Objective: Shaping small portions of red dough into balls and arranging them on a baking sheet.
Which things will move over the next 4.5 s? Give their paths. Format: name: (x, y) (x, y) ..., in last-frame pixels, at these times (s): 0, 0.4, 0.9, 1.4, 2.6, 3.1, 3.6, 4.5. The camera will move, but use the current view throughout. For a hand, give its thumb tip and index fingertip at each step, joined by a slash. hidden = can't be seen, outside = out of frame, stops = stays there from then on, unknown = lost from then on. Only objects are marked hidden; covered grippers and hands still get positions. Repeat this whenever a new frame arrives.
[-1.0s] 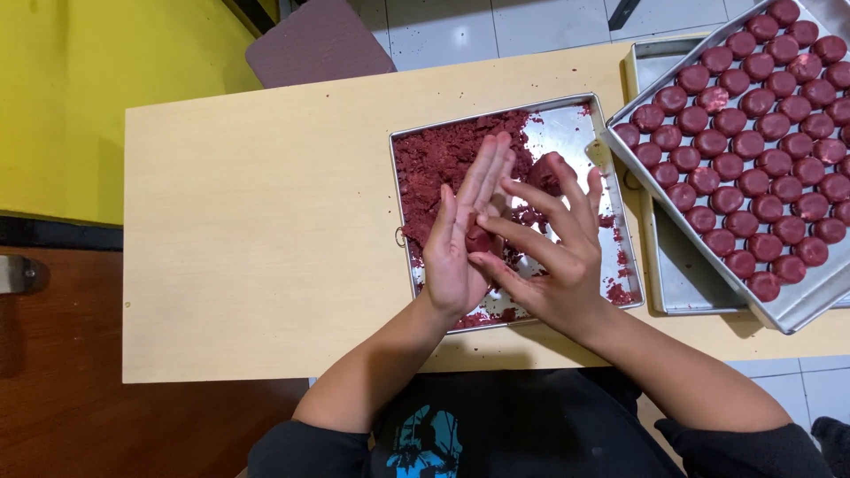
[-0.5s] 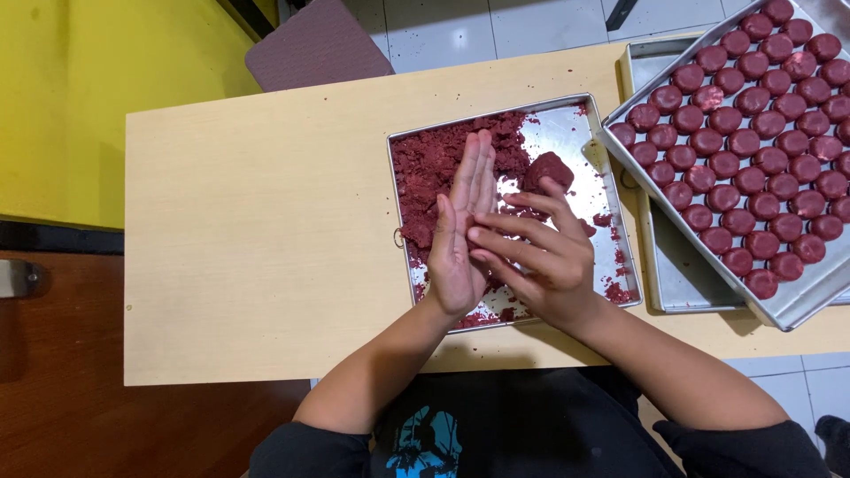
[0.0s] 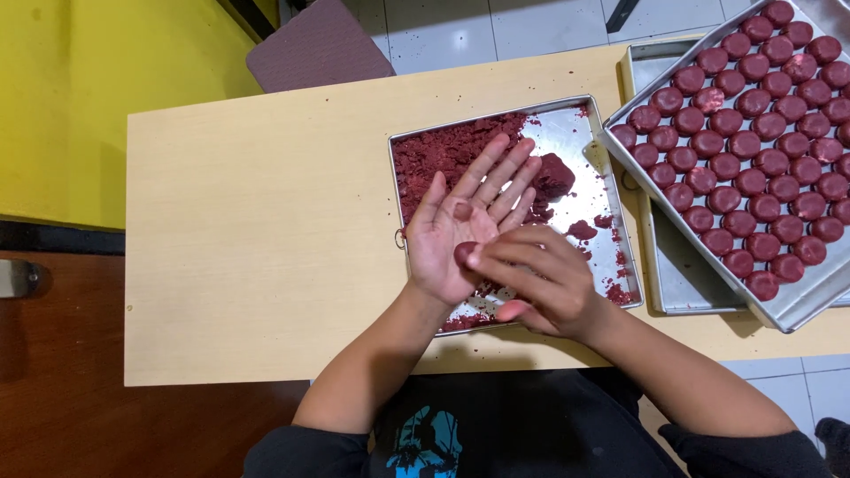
red dough ball: (466, 254) (462, 257) (462, 256) (468, 266) (464, 255) (505, 260) (546, 264) hidden
small red dough scrap: (462, 210) (461, 210) (464, 209) (472, 216) (459, 209) (515, 216) (572, 224) hidden
left hand: (437, 173)/(502, 137) (450, 170)/(503, 130) (428, 168)/(503, 132) (419, 168)/(512, 137) (419, 172)/(486, 126) (495, 216)/(511, 198) (604, 190)/(654, 202) (495, 213)/(534, 195)
right hand: (488, 322)/(468, 261) (506, 323)/(468, 257) (495, 323)/(455, 259) (468, 290)/(470, 235) (481, 335)/(460, 261) (835, 237)/(844, 216) (830, 258)/(848, 255) unknown

